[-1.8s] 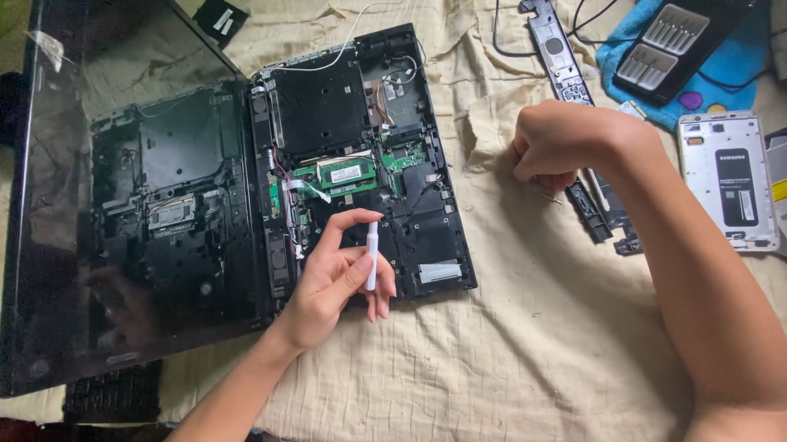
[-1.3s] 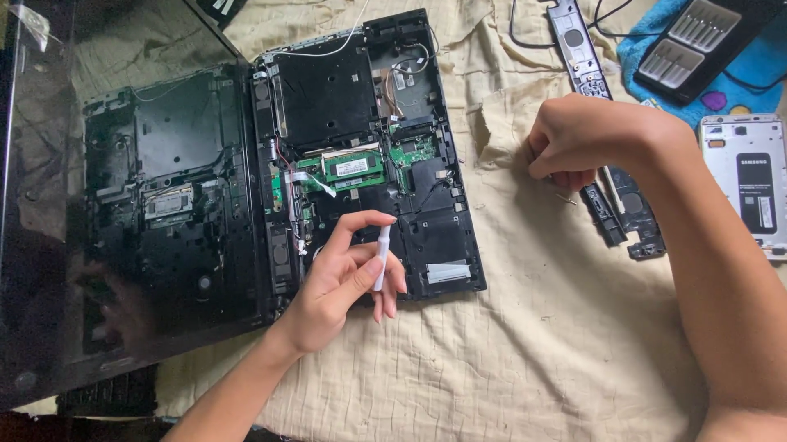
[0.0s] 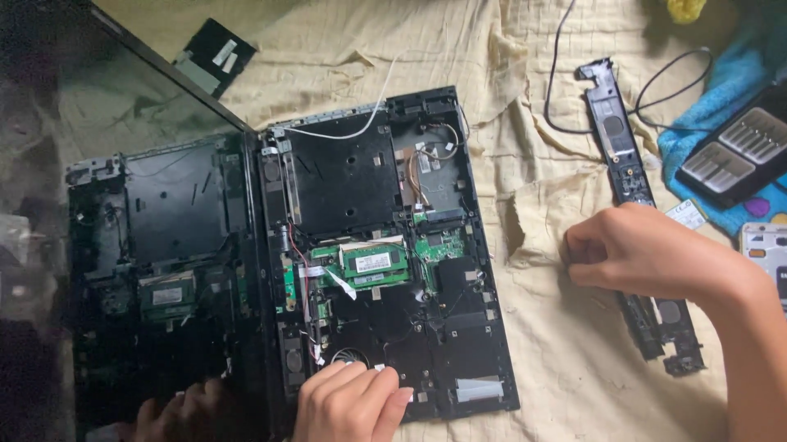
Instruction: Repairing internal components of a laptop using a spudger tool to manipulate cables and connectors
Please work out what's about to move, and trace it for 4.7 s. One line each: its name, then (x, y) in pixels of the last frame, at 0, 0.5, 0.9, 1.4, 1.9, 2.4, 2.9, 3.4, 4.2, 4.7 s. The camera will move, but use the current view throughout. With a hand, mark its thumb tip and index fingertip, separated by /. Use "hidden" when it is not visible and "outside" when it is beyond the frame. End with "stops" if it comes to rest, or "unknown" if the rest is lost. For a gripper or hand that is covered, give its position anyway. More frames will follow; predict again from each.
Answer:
white screwdriver handle: (407, 397) (402, 408) (411, 406) (380, 385) (361, 364) (372, 385) hidden hidden (364, 395) (363, 389)
small metal screwdriver bit: hidden hidden hidden (577, 272) (496, 316) (400, 368) (401, 376) (391, 387) stops
left hand: (403, 387)/(389, 399) (394, 391)/(383, 414) (403, 395)/(397, 402) (381, 386)/(385, 387) (359, 374)/(372, 361) (385, 387)/(390, 374) (394, 394)/(393, 384) (383, 387)/(386, 386) (398, 400)/(386, 376) (395, 393)/(384, 370)
right hand: (589, 279)/(595, 284) (590, 282)/(596, 284) (590, 274)/(585, 280) (589, 262)/(573, 258) (462, 311)/(448, 299) (411, 374)/(409, 367) (404, 389)/(407, 379) (401, 396)/(407, 401) (412, 389)/(400, 393) (406, 386)/(405, 384)

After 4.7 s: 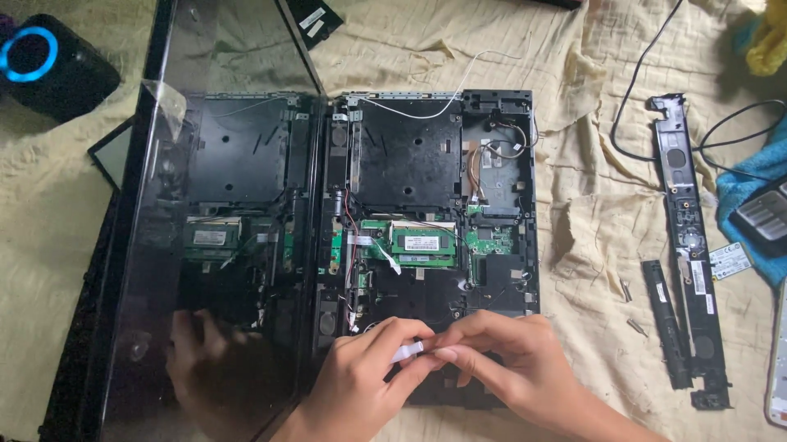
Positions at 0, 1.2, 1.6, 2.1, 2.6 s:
white screwdriver handle: (403, 352) hidden hidden (423, 352) (423, 348)
left hand: (433, 362)/(427, 338) (423, 351)/(422, 353) (421, 350)/(422, 356) stops
right hand: (447, 357)/(445, 354) (446, 354)/(441, 353) (447, 353)/(447, 353) (453, 337)/(454, 338) (453, 339)/(453, 339)

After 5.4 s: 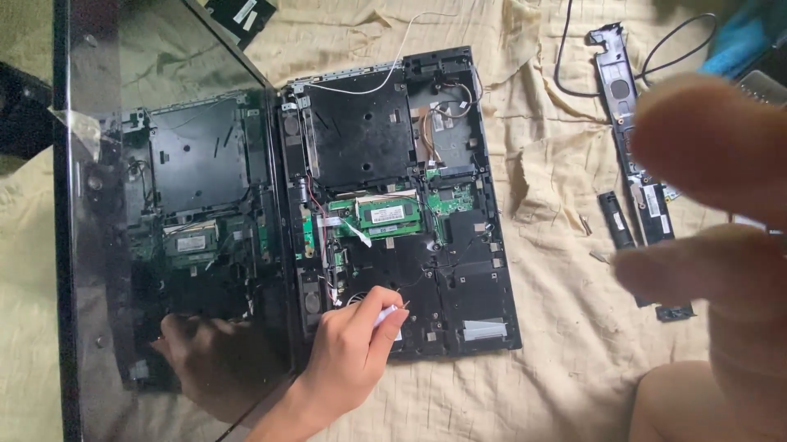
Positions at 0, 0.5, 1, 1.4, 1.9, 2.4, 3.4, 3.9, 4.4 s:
white screwdriver handle: (382, 317) (385, 301) (409, 326) (412, 330) hidden hidden (412, 329) stops
left hand: (400, 317)/(397, 310) (391, 309)/(395, 295) (417, 328)/(412, 326) (416, 334)/(411, 329) stops
right hand: (735, 321)/(673, 221) (392, 290)/(386, 269) (439, 326)/(436, 316) (445, 328)/(437, 322) (445, 329)/(439, 322) (446, 327)/(441, 325) (438, 325)/(435, 323) stops

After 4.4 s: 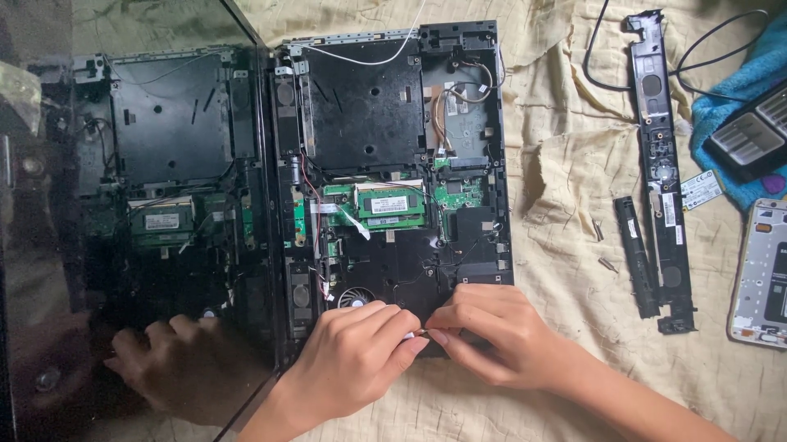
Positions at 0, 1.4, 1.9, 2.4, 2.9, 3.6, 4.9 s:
small metal screwdriver bit: (422, 331) (422, 331) (425, 334) (424, 345) (421, 347) (412, 348) hidden
left hand: (419, 340)/(408, 338) (416, 338)/(405, 341) (417, 340)/(404, 344) (421, 346)/(396, 354) (418, 348)/(399, 352) (414, 352)/(383, 360) (407, 355)/(395, 348)

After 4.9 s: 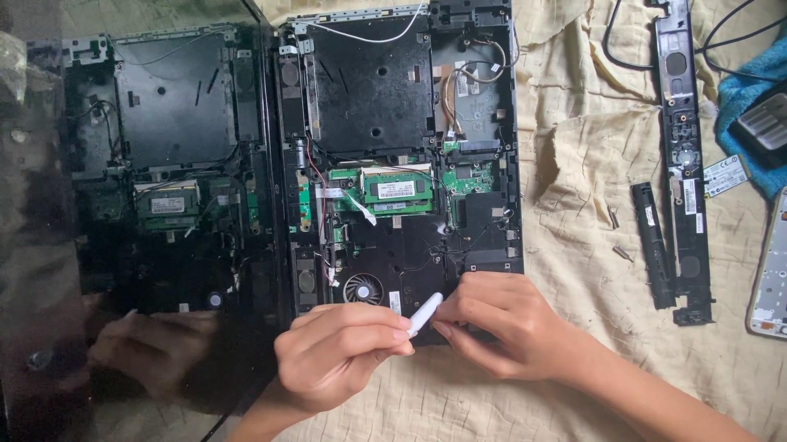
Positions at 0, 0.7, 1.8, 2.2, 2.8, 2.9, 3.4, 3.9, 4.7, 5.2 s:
white screwdriver handle: (422, 316) (421, 262) stops
small metal screwdriver bit: hidden (412, 304) (401, 307) (406, 306) (422, 313) (424, 315) (431, 322) (429, 320) (433, 319) (421, 328)
left hand: (412, 343)/(400, 336) (400, 326)/(383, 323) (402, 319)/(391, 321) (404, 319)/(394, 319) (413, 325)/(404, 319) (416, 328)/(408, 321) (418, 331)/(418, 324) (416, 319)/(414, 310) (415, 320)/(415, 319) (412, 316)/(398, 329)

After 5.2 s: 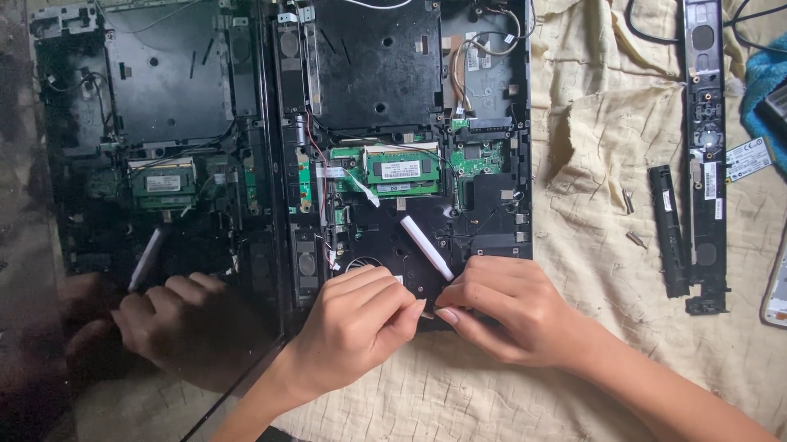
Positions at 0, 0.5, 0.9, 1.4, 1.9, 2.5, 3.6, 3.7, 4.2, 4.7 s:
small metal screwdriver bit: (427, 316) (422, 301) (432, 296) (434, 307) (433, 305) (436, 310) (433, 312) (433, 311) (437, 313) (440, 306)
left hand: (418, 304)/(403, 317) (413, 297)/(401, 305) (415, 301)/(413, 294) (420, 310)/(423, 304) (419, 301)/(413, 310) (426, 312)/(424, 312) (424, 304)/(414, 316) (423, 304)/(412, 314) (423, 307)/(420, 310) (424, 307)/(426, 305)

